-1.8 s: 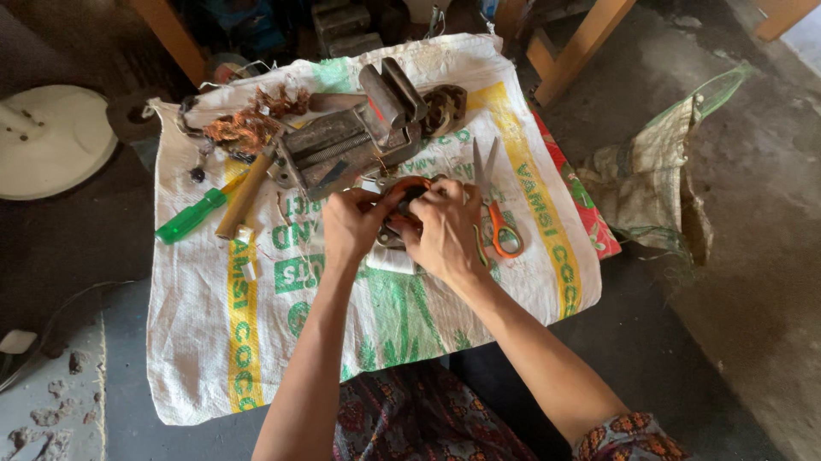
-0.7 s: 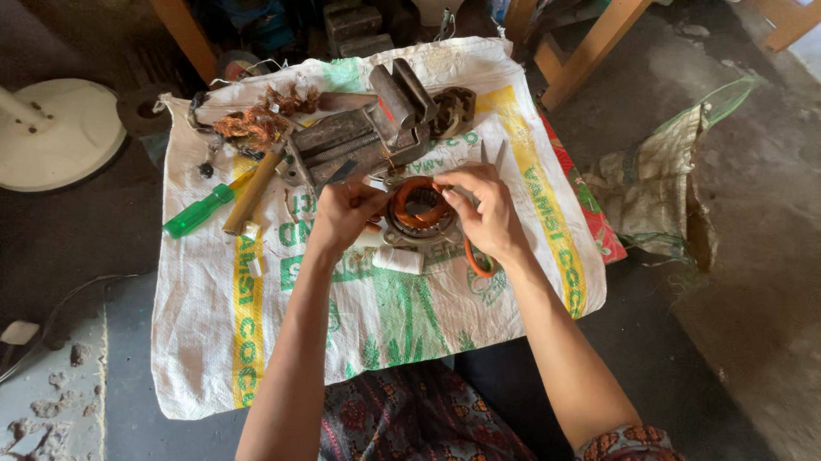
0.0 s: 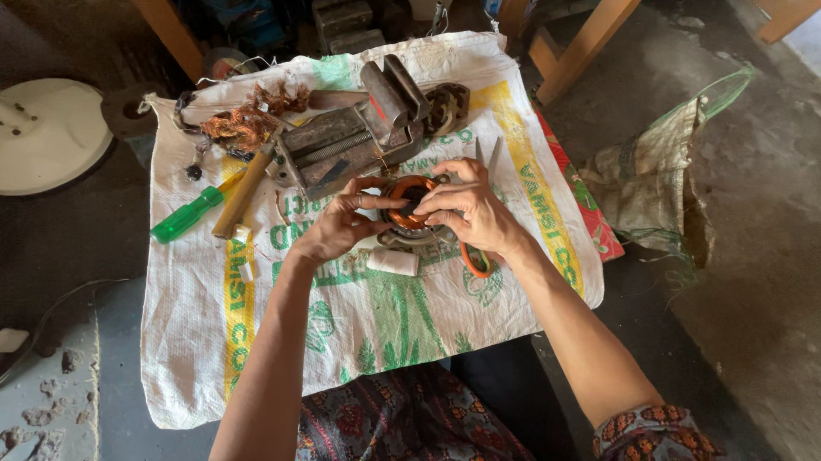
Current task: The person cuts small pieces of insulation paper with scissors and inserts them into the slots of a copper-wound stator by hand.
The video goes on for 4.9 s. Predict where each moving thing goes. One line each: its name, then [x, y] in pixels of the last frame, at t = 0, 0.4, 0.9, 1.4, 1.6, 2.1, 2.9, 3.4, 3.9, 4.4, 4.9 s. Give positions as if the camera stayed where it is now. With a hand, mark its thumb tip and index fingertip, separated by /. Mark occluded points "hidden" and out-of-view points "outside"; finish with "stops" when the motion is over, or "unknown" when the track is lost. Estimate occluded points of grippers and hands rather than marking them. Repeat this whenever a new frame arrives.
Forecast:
white insulation paper sheet: [355, 244] [355, 244] [355, 244] [355, 244] [355, 244] [355, 244] [355, 244] [355, 244] [355, 244] [355, 244] [364, 228]
left hand: [391, 234]/[405, 206] [390, 224]/[402, 199] [403, 227]/[411, 208] [404, 229]/[410, 211] [385, 219]/[389, 195] [343, 209]/[357, 195] [392, 233]/[400, 208] [388, 231]/[399, 211] [390, 232]/[401, 212] [390, 234]/[399, 208] [351, 242]/[326, 210]
right hand: [428, 225]/[419, 212] [432, 221]/[419, 204] [429, 225]/[420, 211] [431, 223]/[421, 205] [458, 214]/[435, 191] [421, 239]/[416, 211] [420, 231]/[415, 213] [418, 223]/[418, 214] [416, 219]/[416, 210] [420, 228]/[413, 208] [453, 182]/[449, 163]

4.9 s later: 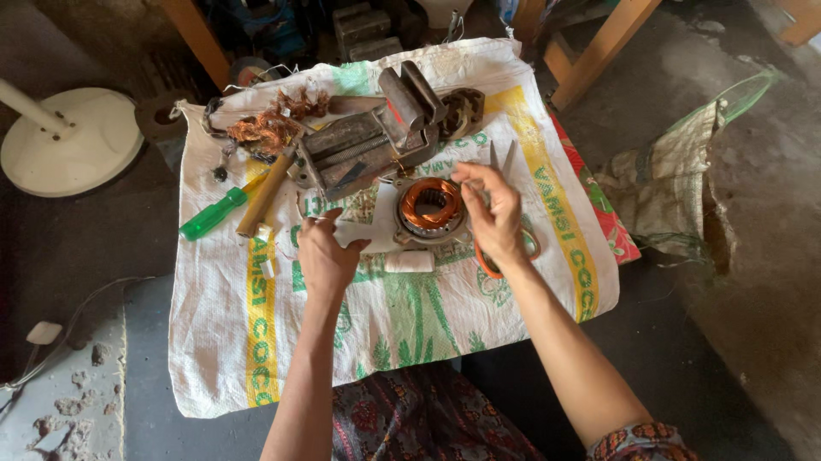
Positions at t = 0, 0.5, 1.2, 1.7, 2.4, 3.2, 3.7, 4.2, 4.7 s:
left hand: [361, 242]/[338, 210] [359, 242]/[347, 211] [360, 219]/[356, 208] [341, 210]/[339, 201] [354, 216]/[345, 196] [388, 228]/[405, 196] [395, 229]/[404, 196] stops
right hand: [463, 184]/[459, 165] [458, 224]/[464, 200] [470, 217]/[466, 182] [481, 198]/[478, 176] [466, 210]/[468, 169] [467, 201]/[470, 171] [487, 181]/[480, 159] [414, 172]/[406, 192] [413, 167]/[410, 188]

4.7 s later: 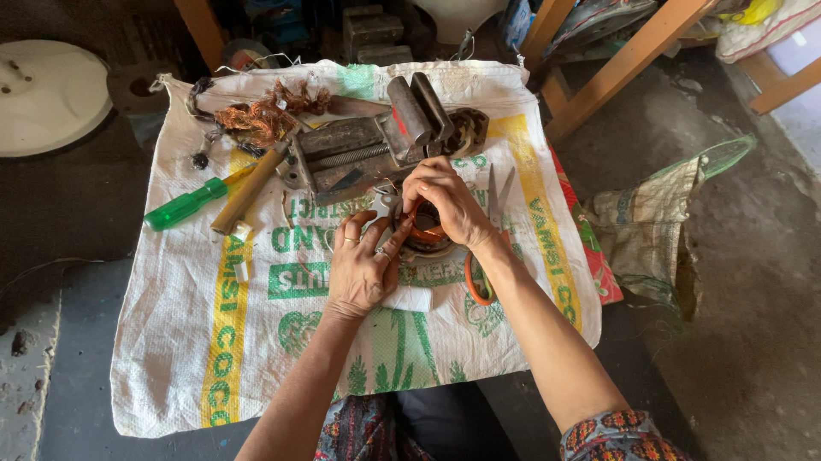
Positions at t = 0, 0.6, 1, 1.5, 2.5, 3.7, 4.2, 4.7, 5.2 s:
left hand: [394, 250]/[410, 218] [394, 254]/[411, 218] [393, 251]/[411, 217] [391, 254]/[411, 217] [414, 207]/[410, 191] [424, 202]/[431, 188] [421, 202]/[429, 190] [375, 245]/[363, 225] [374, 250]/[359, 232]
right hand: [422, 185]/[414, 205] [428, 186]/[411, 206] [430, 184]/[414, 205] [437, 178]/[412, 201] [439, 198]/[424, 188] [439, 203]/[447, 189] [439, 199]/[448, 197] [483, 225]/[482, 212] [467, 225]/[456, 224]

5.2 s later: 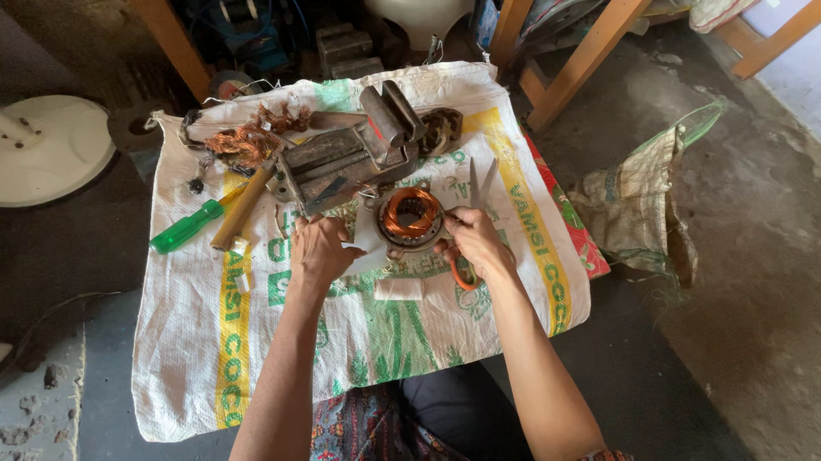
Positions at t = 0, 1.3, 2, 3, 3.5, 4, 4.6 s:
orange-handled scissors: [475, 227] [473, 225] [478, 224] [424, 353] [399, 319] [392, 310] [388, 307]
left hand: [363, 253]/[346, 238] [330, 241]/[326, 255] [339, 248]/[341, 250] [344, 248]/[343, 249] [345, 252]/[346, 249] stops
right hand: [447, 218]/[437, 220] [462, 266]/[490, 233] [475, 245]/[482, 218] [468, 389]/[427, 354] [425, 347]/[393, 328] [417, 339]/[387, 318] [410, 340]/[384, 324]

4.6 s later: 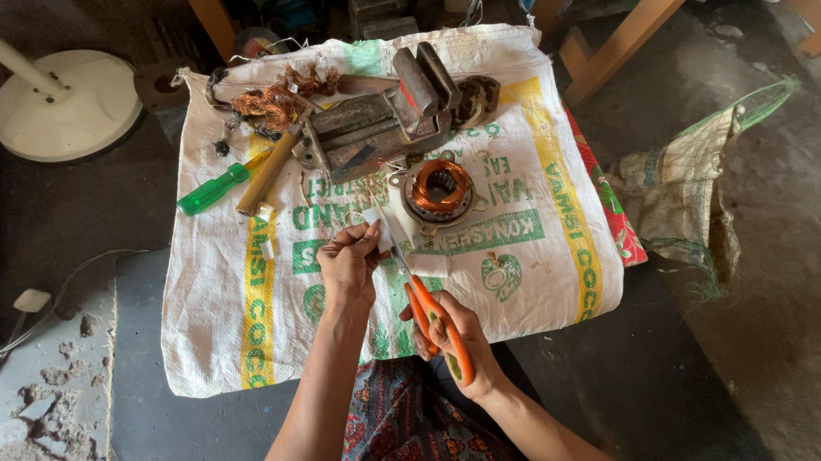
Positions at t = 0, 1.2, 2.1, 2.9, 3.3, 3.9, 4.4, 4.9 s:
orange-handled scissors: [417, 284] [411, 290] [411, 279] [411, 268] [408, 263] [541, 187] [520, 201] [534, 205]
small white insulation paper strip: hidden hidden hidden hidden [379, 228] [369, 191] [443, 171] [513, 152]
left hand: [374, 227]/[374, 228] [367, 225]/[366, 226] [373, 225]/[370, 228] [377, 228]/[375, 231] [379, 233]/[377, 234] [369, 192]/[371, 195] [406, 241]/[420, 236] [374, 206]/[371, 198]
right hand: [438, 319]/[410, 301] [421, 337]/[410, 301] [420, 313]/[409, 297] [419, 296]/[411, 280] [414, 293]/[408, 280] [525, 206]/[545, 189] [501, 214]/[514, 185] [515, 154]/[512, 155]

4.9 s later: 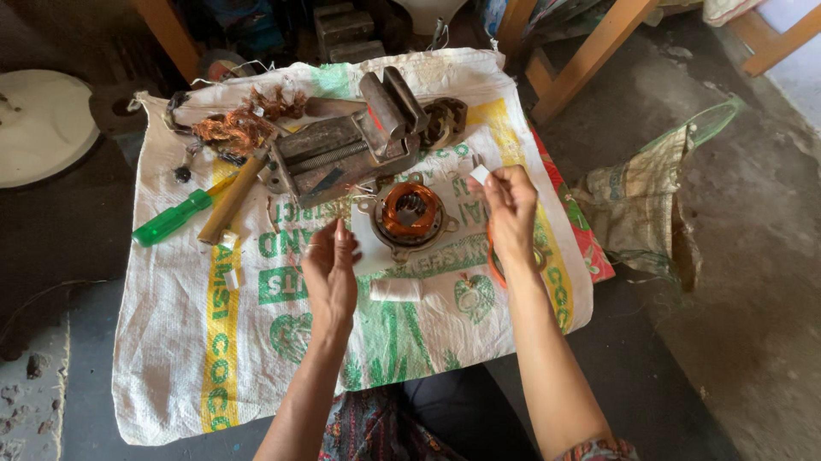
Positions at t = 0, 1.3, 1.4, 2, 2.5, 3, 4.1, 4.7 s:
copper-wound stator: [407, 215] [407, 215] [405, 222] [403, 219] [405, 218] [402, 216] [394, 225] [391, 232]
small white insulation paper strip: [482, 175] [467, 223] [465, 215] [451, 204] [451, 211] [440, 217] [414, 189] [372, 175]
left hand: [345, 231]/[342, 221] [365, 216]/[328, 174] [397, 239]/[344, 182] [410, 253]/[340, 183] [398, 250]/[343, 171] [389, 245]/[341, 194] [339, 247]/[315, 224] [348, 251]/[323, 229]
right hand: [484, 177]/[481, 178] [477, 225]/[472, 227] [476, 216]/[472, 218] [457, 204]/[457, 209] [459, 202]/[455, 202] [418, 248]/[433, 229] [403, 206]/[405, 199] [356, 195]/[361, 189]

